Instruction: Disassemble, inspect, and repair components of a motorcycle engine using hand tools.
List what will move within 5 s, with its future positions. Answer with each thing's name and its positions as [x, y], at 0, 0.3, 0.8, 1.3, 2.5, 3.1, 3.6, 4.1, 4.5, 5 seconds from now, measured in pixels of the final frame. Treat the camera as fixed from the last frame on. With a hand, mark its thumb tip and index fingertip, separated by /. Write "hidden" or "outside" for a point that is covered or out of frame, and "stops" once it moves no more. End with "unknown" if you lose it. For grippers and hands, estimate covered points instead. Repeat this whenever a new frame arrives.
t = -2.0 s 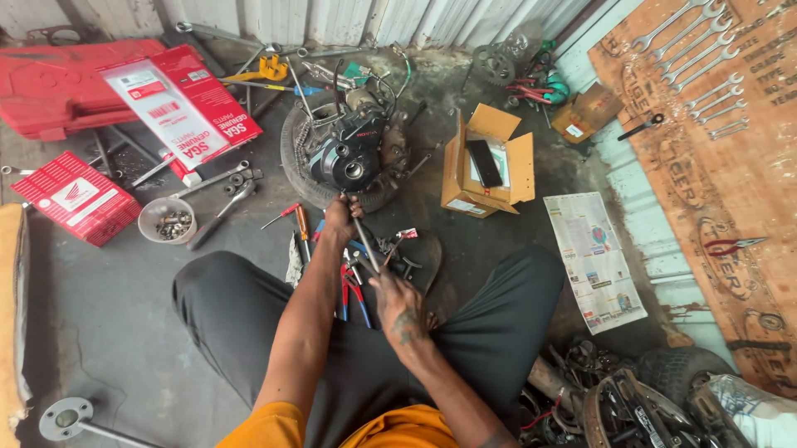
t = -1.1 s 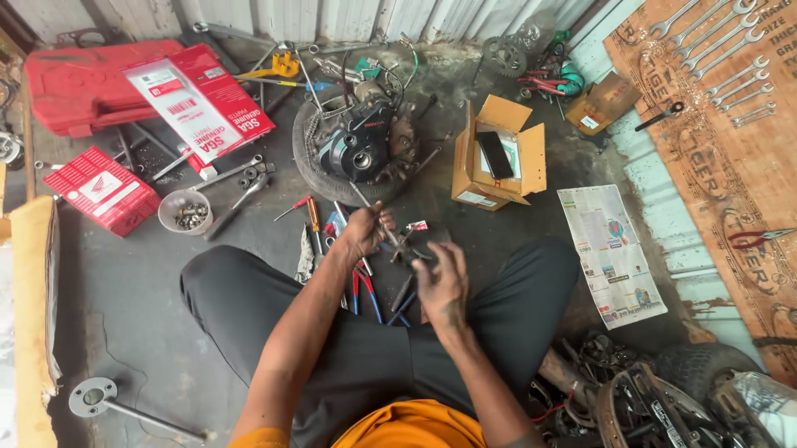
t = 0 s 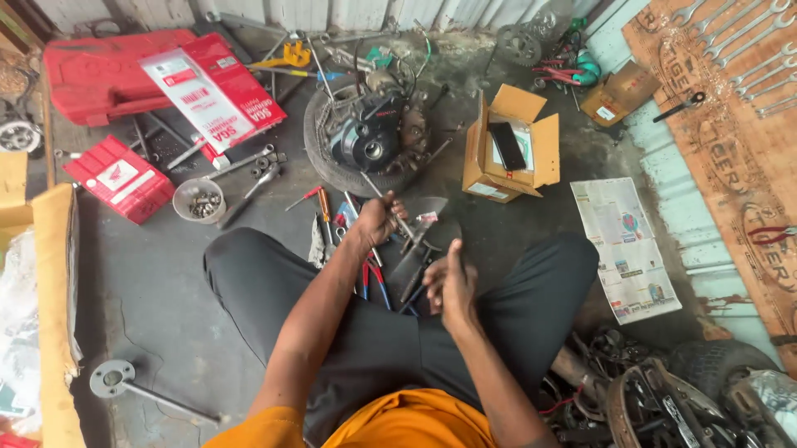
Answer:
T-handle socket wrench: [401, 223] [401, 223] [402, 221] [401, 226] [418, 222] [428, 216] [416, 214] [427, 204] [427, 204] [440, 203]
left hand: [391, 192]/[391, 197] [391, 192]/[391, 197] [390, 190]/[391, 194] [385, 181]/[390, 179] [407, 186]/[407, 191] [419, 188]/[418, 194] [409, 183]/[410, 188] [420, 180]/[420, 183] [420, 175]/[419, 175] [429, 176]/[430, 179]
right hand: [448, 245]/[427, 277] [402, 254]/[430, 233] [413, 242]/[421, 236] [412, 258]/[413, 237] [438, 252]/[458, 234] [438, 239]/[438, 240] [454, 243]/[455, 242] [436, 239]/[439, 223] [436, 231]/[442, 218] [452, 226]/[452, 220]

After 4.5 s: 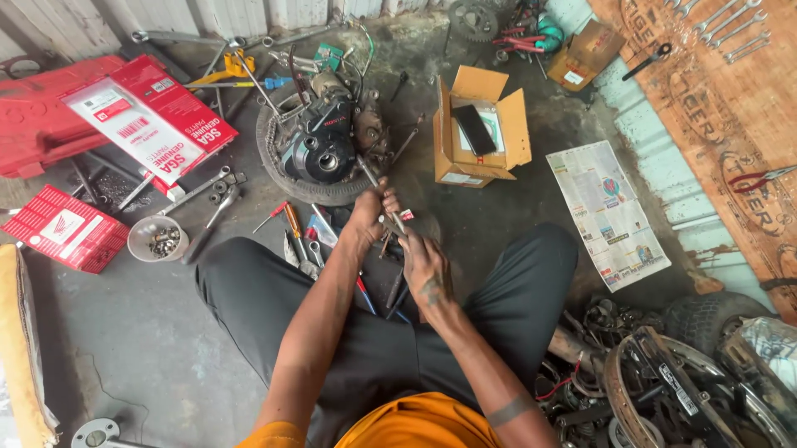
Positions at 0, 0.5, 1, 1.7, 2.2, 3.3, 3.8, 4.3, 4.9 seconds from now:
T-handle socket wrench: [394, 214] [407, 211] [401, 211] [410, 201] [401, 206] [396, 191] [398, 181] [399, 191] [399, 182]
left hand: [385, 183]/[384, 183] [394, 183]/[395, 186] [389, 177]/[387, 182] [403, 174]/[406, 184] [392, 181]/[393, 189] [395, 170]/[395, 177] [393, 160]/[396, 163] stops
right hand: [403, 243]/[407, 229] [420, 235]/[419, 228] [409, 233]/[435, 213] [408, 245]/[400, 257] [408, 249]/[421, 225] [408, 222]/[414, 220] [411, 200]/[409, 191] [406, 228]/[413, 231] [425, 203]/[420, 184]

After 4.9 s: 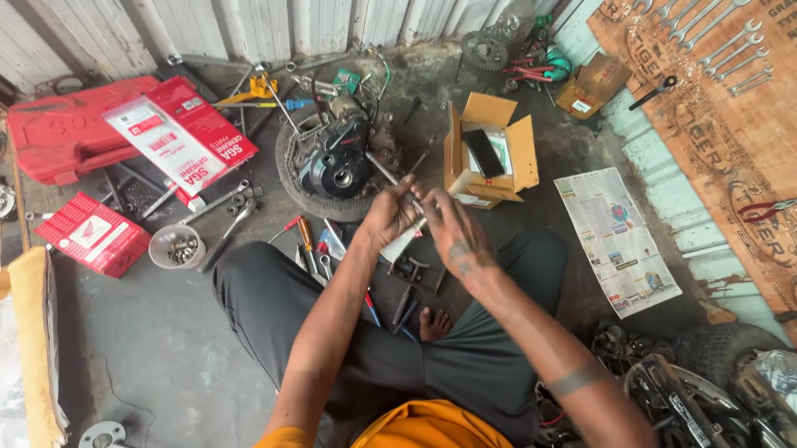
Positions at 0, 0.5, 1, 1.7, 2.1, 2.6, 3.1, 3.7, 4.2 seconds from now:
T-handle socket wrench: [410, 198] [406, 206] [393, 180] [406, 178] [400, 176] [401, 190] [394, 186] [400, 177] [401, 172]
left hand: [409, 177]/[413, 180] [401, 179]/[406, 184] [391, 175]/[398, 175] [416, 195]/[395, 172] [418, 205]/[394, 180] [418, 222]/[397, 196] [360, 214]/[370, 232] [372, 198]/[362, 223] [380, 178]/[364, 202]
right hand: [434, 219]/[430, 200] [420, 240]/[423, 236] [403, 209]/[389, 203] [411, 196]/[421, 184] [419, 207]/[413, 188] [428, 217]/[411, 199] [433, 210]/[405, 197] [428, 212]/[410, 199] [416, 216]/[409, 200]

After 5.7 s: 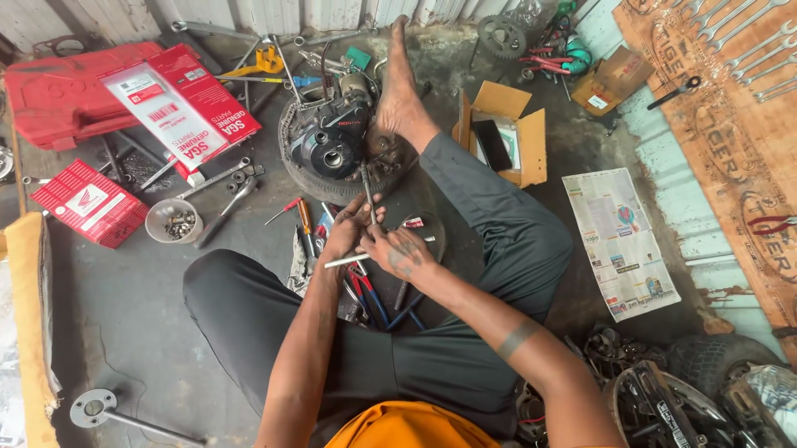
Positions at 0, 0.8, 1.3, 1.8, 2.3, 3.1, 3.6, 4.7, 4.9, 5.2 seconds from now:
T-handle socket wrench: [372, 218] [375, 204] [382, 195] [380, 201] [370, 225] [352, 216] [358, 217] [360, 204] stops
left hand: [367, 206]/[368, 190] [312, 208]/[314, 224] [363, 184]/[340, 200] [389, 180]/[362, 190] [358, 209]/[362, 205] [321, 217]/[334, 219] [302, 224]/[313, 228] [363, 249]/[372, 273] [364, 250]/[373, 266] [364, 246]/[365, 256]
right hand: [365, 244]/[371, 236] [371, 246]/[381, 239] [373, 240]/[380, 240] [365, 237]/[373, 245] [361, 260]/[364, 257] [342, 247]/[345, 249] [353, 258]/[356, 248] [375, 244]/[375, 233] stops

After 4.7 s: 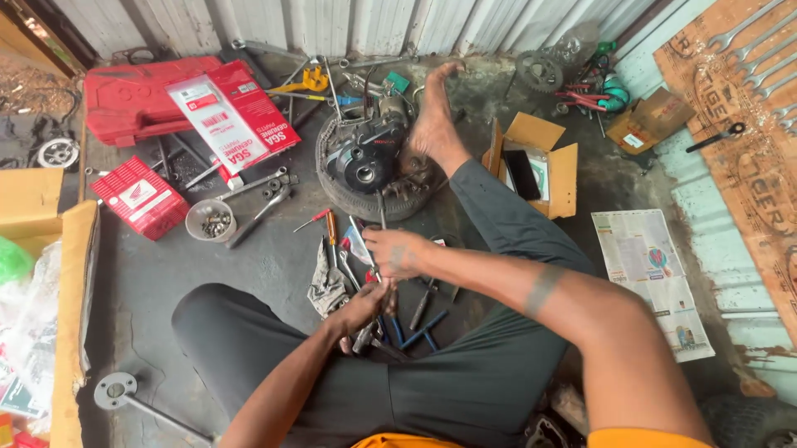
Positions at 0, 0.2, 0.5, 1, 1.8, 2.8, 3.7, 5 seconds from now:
T-handle socket wrench: [385, 236] [382, 239] [382, 242] [378, 244] [359, 245] [360, 246] [361, 256] [349, 250]
left hand: [383, 281]/[389, 305] [384, 283]/[391, 299] [384, 279]/[384, 289] [382, 277]/[375, 255] [361, 217]/[357, 205] [309, 241]/[304, 263] [333, 252]/[347, 257] [340, 287]/[344, 264]
right hand: [395, 278]/[397, 266] [394, 281]/[400, 275] [389, 280]/[399, 272] [372, 284]/[392, 274] [362, 275]/[363, 271] [358, 278]/[360, 272] [343, 272]/[344, 247] [353, 282]/[354, 275]

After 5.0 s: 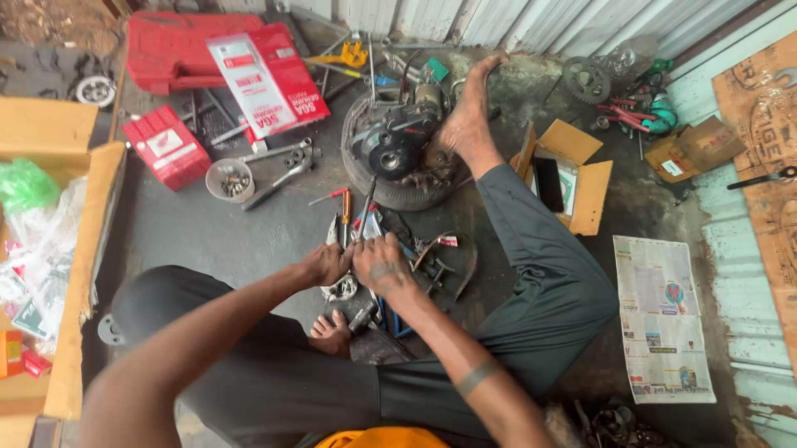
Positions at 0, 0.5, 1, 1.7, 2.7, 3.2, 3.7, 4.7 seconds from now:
T-handle socket wrench: [361, 227] [353, 234] [344, 217] [344, 207] [353, 203] [348, 215] [361, 256] [437, 201]
left hand: [347, 261]/[355, 240] [365, 201]/[366, 201] [352, 188]/[351, 174] [280, 201]/[285, 211] [342, 238]/[354, 261] [342, 248]/[339, 266] [371, 205]/[376, 206] [440, 156]/[448, 163]
right hand: [358, 258]/[360, 251] [354, 266]/[356, 262] [339, 242]/[346, 245] [332, 249]/[340, 242] [335, 250]/[342, 248] [338, 251]/[343, 254] [365, 277]/[372, 277] [443, 223]/[438, 206]

